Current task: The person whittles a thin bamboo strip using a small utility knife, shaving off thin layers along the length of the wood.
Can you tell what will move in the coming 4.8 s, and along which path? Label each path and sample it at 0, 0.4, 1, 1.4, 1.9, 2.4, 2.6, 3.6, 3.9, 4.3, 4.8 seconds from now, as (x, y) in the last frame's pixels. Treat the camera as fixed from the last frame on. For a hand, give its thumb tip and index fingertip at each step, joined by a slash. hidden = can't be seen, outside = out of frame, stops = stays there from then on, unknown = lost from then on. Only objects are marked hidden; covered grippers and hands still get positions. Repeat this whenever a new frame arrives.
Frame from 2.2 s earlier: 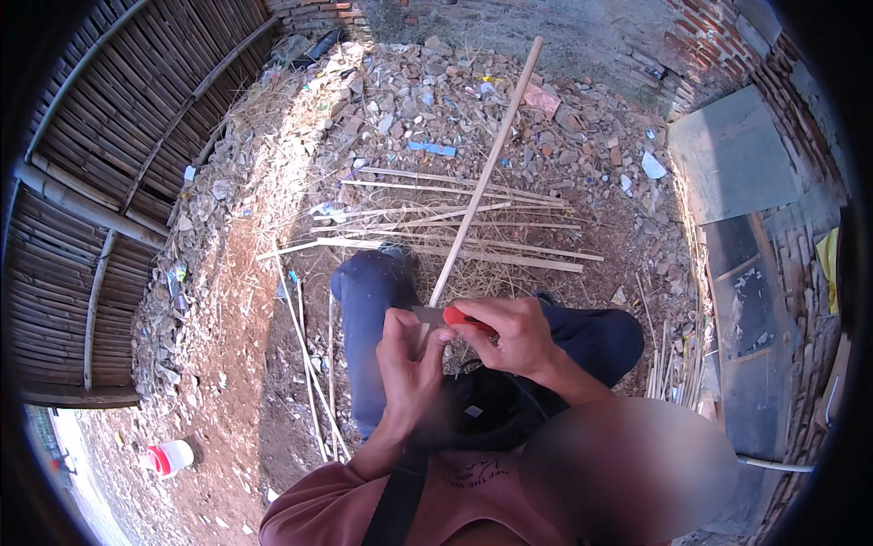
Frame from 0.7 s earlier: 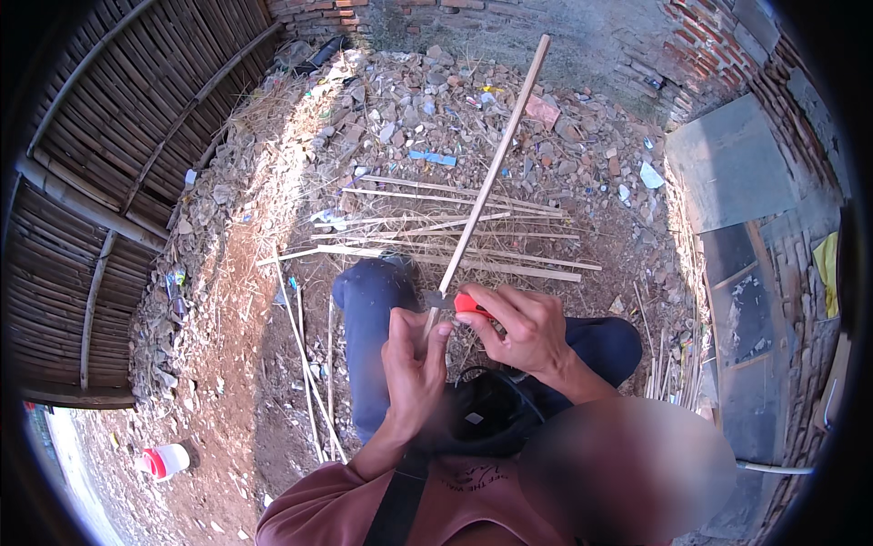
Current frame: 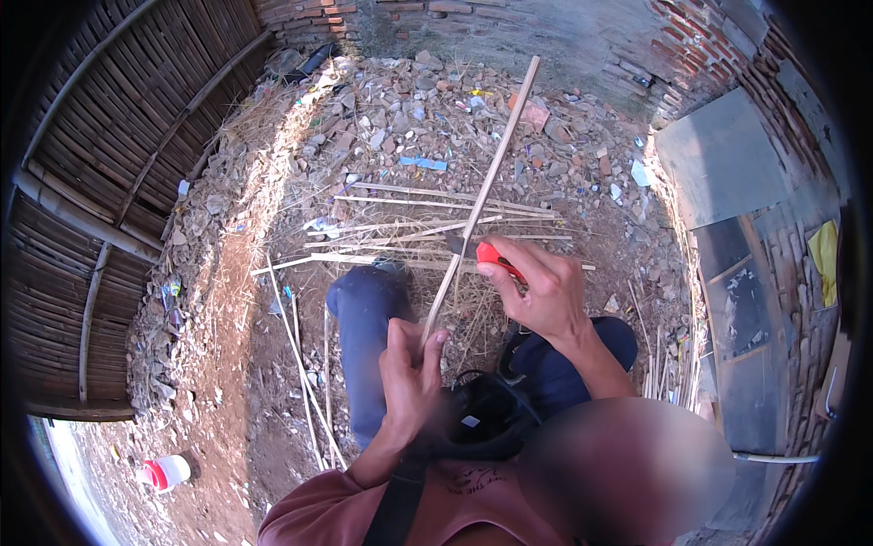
long flat bamboo strip: (482, 199) (485, 205) (478, 205) (458, 199) (454, 198) (458, 175) (461, 174) (449, 173) (468, 184) (477, 194) (475, 203)
red utility knife: (488, 253) (516, 201) (548, 91) (559, 124) (528, 204) (447, 321) (445, 321) (442, 301) (478, 230) (523, 163) (569, 141)
left hand: (439, 333)/(423, 342) (442, 334)/(423, 341) (438, 333)/(419, 338) (415, 321)/(413, 332) (429, 326)/(418, 331) (453, 341)/(418, 329) (453, 342)/(420, 327) (448, 310)/(427, 316) (456, 319)/(430, 330) (460, 327)/(436, 339) (459, 330)/(436, 336)
right hand: (483, 265)/(492, 241) (505, 217)/(511, 195) (542, 93)/(545, 89) (556, 131)/(559, 132) (524, 218)/(518, 213) (448, 339)/(443, 314) (444, 338)/(441, 312) (440, 317)/(441, 291) (464, 255)/(471, 232) (510, 177)/(514, 162) (564, 127)/(562, 139)

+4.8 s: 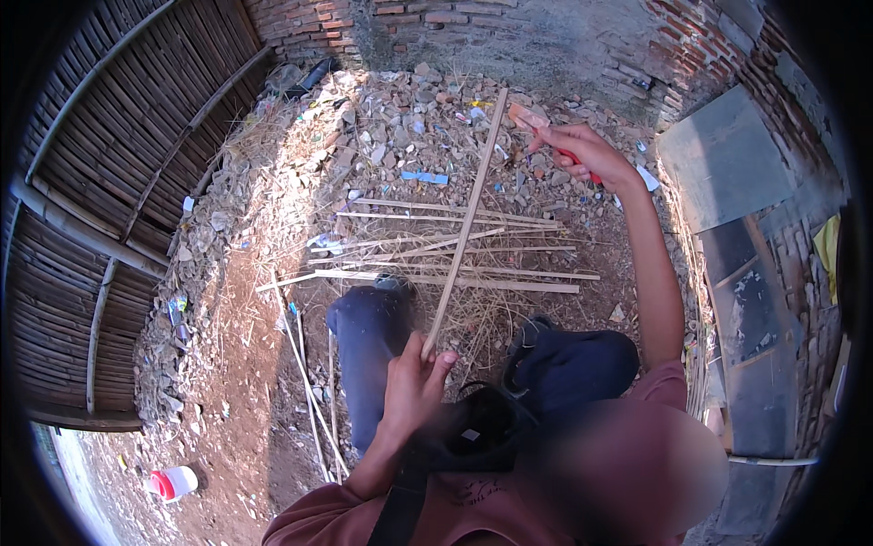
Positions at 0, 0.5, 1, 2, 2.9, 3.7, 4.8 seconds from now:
red utility knife: (563, 152) (513, 295) (455, 350) (459, 339) (460, 353) (458, 346) (464, 313)
left hand: (455, 349)/(433, 355) (453, 358)/(426, 349) (463, 368)/(437, 349) (460, 347)/(443, 349) (469, 370)/(446, 352) (464, 355)/(447, 358) (462, 346)/(432, 358)
right hand: (557, 138)/(556, 150) (506, 306)/(507, 287) (453, 364)/(450, 339) (454, 349)/(456, 321) (456, 366)/(453, 341) (454, 358)/(451, 330) (462, 325)/(458, 297)

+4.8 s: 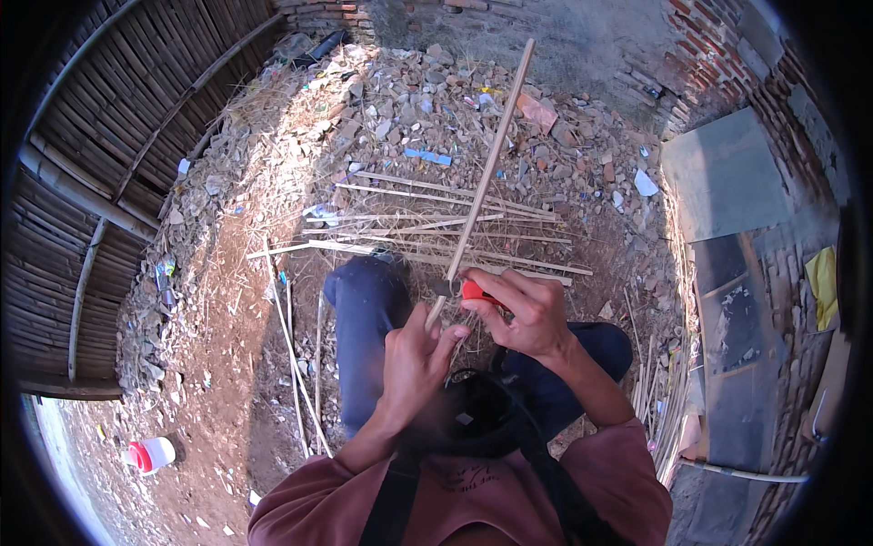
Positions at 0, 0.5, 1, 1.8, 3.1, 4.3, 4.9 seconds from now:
long flat bamboo strip: (484, 183) (492, 189) (494, 191) (465, 196) (497, 198) (493, 188) (484, 192)
red utility knife: (472, 289) (503, 232) (546, 121) (591, 189) (463, 323) (487, 277) (550, 107)
left hand: (467, 323)/(434, 333) (469, 329)/(434, 344) (469, 327)/(435, 342) (444, 329)/(429, 329) (466, 336)/(434, 329) (466, 327)/(438, 337) (458, 323)/(436, 331)
right hand: (469, 302)/(468, 273) (491, 248)/(496, 218) (534, 138)/(539, 121) (576, 205)/(598, 203) (454, 337)/(459, 314) (484, 284)/(488, 257) (543, 116)/(549, 103)

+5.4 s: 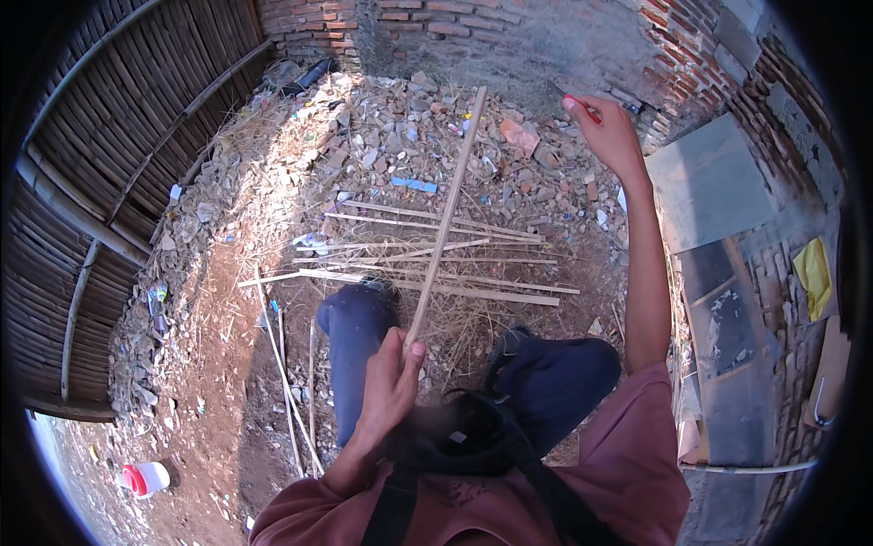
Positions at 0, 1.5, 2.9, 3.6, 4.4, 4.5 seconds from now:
long flat bamboo strip: (447, 218) (476, 217) (483, 219) (484, 228) (468, 221) (468, 222)
red utility knife: (584, 106) (446, 345) (493, 258) (564, 192) (447, 349) (447, 349)
left hand: (419, 340)/(413, 350) (448, 358)/(422, 349) (460, 348)/(428, 356) (452, 353)/(443, 359) (458, 368)/(434, 360) (459, 369)/(435, 360)
right hand: (566, 106)/(570, 104) (442, 360)/(441, 337) (482, 272)/(491, 247) (551, 200)/(561, 202) (445, 362)/(443, 338) (445, 362)/(443, 339)

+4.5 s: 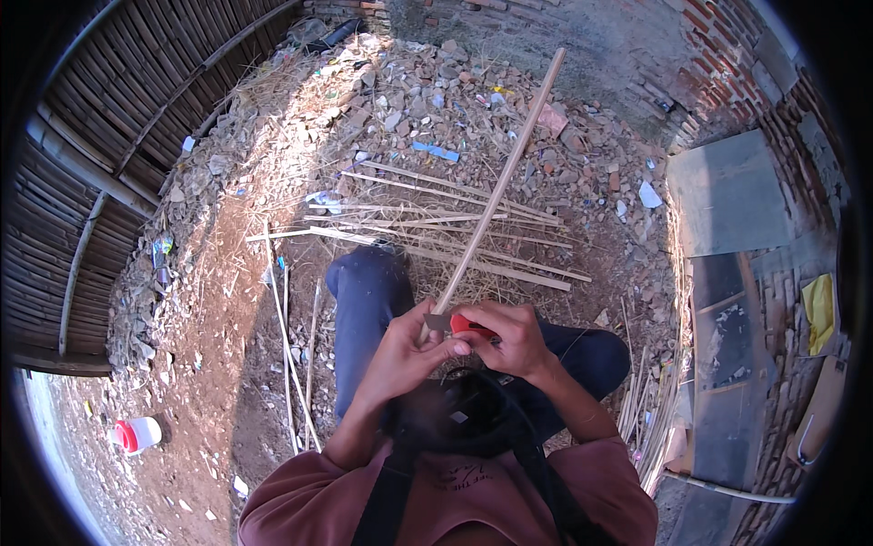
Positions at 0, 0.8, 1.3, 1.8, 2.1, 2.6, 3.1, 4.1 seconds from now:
long flat bamboo strip: (496, 192) (493, 191) (485, 185) (483, 177) (481, 186) (430, 181) (426, 178) (484, 172)
red utility knife: (461, 324) (458, 315) (461, 303) (481, 253) (530, 126) (478, 72) (572, 127) (453, 305)
left hand: (471, 345)/(447, 334) (461, 327)/(449, 322) (461, 320)/(439, 327) (461, 320)/(427, 333) (461, 323)/(425, 341) (431, 292)/(404, 317) (400, 300)/(397, 327) (458, 327)/(433, 312)
right hand: (457, 337)/(458, 312) (454, 328)/(458, 299) (459, 317)/(462, 286) (473, 267)/(479, 239) (520, 142)/(526, 123) (470, 78)/(472, 71) (553, 121)/(550, 129) (451, 318)/(449, 292)

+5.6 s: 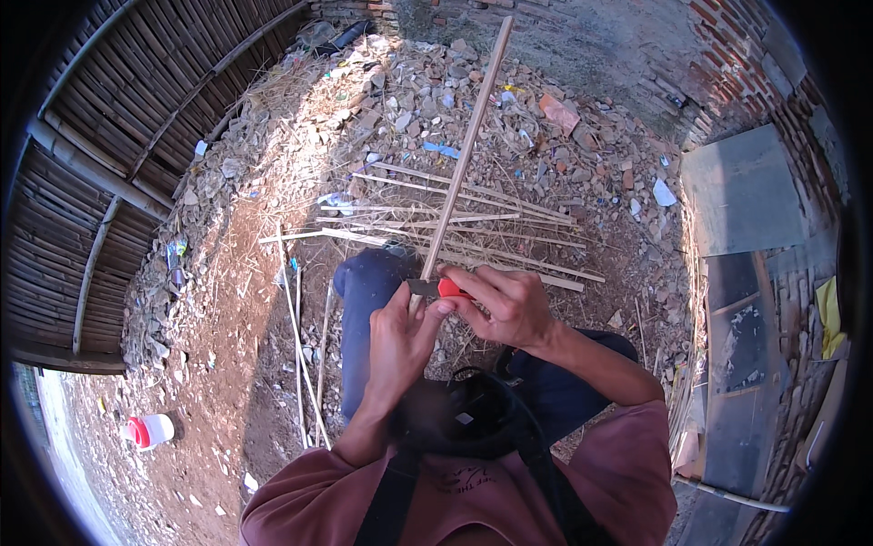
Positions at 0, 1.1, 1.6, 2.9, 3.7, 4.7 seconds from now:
long flat bamboo strip: (462, 164) (499, 193) (477, 181) (487, 178) (478, 172) (472, 166)
red utility knife: (449, 288) (583, 160) (460, 304) (452, 313) (455, 297) (456, 288)
left hand: (449, 299)/(434, 295) (440, 317)/(438, 335) (455, 324)/(429, 319) (459, 330)/(419, 308) (451, 309)/(418, 307) (454, 305)/(428, 311)
right hand: (453, 300)/(447, 270) (574, 170)/(575, 160) (457, 316)/(460, 293) (449, 328)/(444, 299) (456, 310)/(453, 282) (459, 300)/(456, 272)

